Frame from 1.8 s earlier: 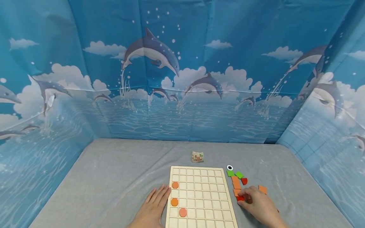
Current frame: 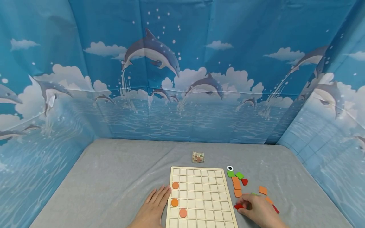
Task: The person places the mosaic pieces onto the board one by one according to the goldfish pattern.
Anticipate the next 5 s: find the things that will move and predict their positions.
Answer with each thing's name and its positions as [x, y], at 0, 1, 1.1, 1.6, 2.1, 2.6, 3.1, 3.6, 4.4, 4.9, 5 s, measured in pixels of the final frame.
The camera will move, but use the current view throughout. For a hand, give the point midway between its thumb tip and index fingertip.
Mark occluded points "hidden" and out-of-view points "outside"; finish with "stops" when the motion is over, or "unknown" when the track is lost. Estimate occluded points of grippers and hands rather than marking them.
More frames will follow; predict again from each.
red quarter-circle tile: [238, 206] [225, 191] [220, 189] [199, 185] [193, 186] stops
right hand: [244, 209] [229, 193] [224, 191] [204, 187] [198, 186] [197, 187] [196, 186] [196, 186] [198, 188] [202, 188] [206, 188]

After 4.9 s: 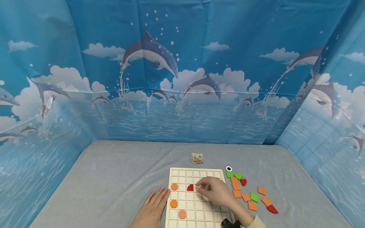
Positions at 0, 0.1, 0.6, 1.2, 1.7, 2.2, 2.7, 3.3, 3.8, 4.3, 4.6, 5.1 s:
orange square tile: [253, 206] [253, 206] [253, 206] [253, 206] [252, 207] [252, 207] [253, 208] [252, 207] [252, 209] [237, 203] [217, 198] [195, 195]
right hand: [201, 188] [205, 188] [231, 194] [248, 205] [251, 207] [253, 208] [253, 209] [253, 209] [256, 211] [239, 205] [222, 199] [202, 196]

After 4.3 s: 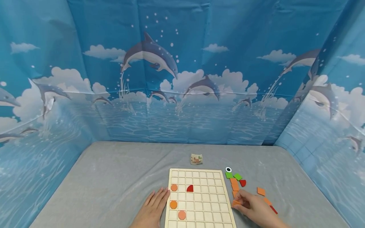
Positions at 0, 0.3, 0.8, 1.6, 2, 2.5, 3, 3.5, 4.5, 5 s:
orange square tile: [237, 203] [217, 199] [195, 196] [190, 196] stops
right hand: [239, 205] [221, 199] [202, 196] [197, 195] [196, 195] [197, 196] [203, 198] [225, 196] [244, 198] [242, 201]

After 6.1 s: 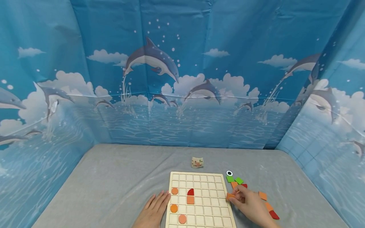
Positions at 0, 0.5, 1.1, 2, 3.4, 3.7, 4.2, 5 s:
orange square tile: [230, 197] [215, 197] [207, 201] [198, 200] stops
right hand: [236, 197] [221, 197] [212, 201] [204, 199] [205, 200] [205, 201] [211, 200] [237, 195]

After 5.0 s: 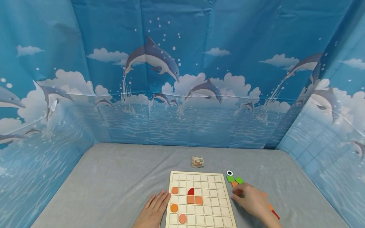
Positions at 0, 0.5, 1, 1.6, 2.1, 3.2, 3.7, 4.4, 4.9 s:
orange square tile: [238, 192] [238, 192] [238, 191] [237, 192] [237, 196] [236, 199] [226, 196] [213, 200] [215, 201]
right hand: [237, 195] [244, 197] [245, 197] [244, 195] [242, 199] [239, 200] [230, 196] [217, 201] [219, 201]

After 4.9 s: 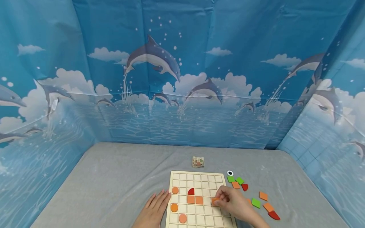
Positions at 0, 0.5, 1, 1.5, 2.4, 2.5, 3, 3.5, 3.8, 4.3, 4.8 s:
orange square tile: [216, 201] [210, 200] [207, 201] stops
right hand: [220, 201] [216, 199] [214, 200] [213, 199] [214, 200] [216, 196] [231, 175] [235, 175] stops

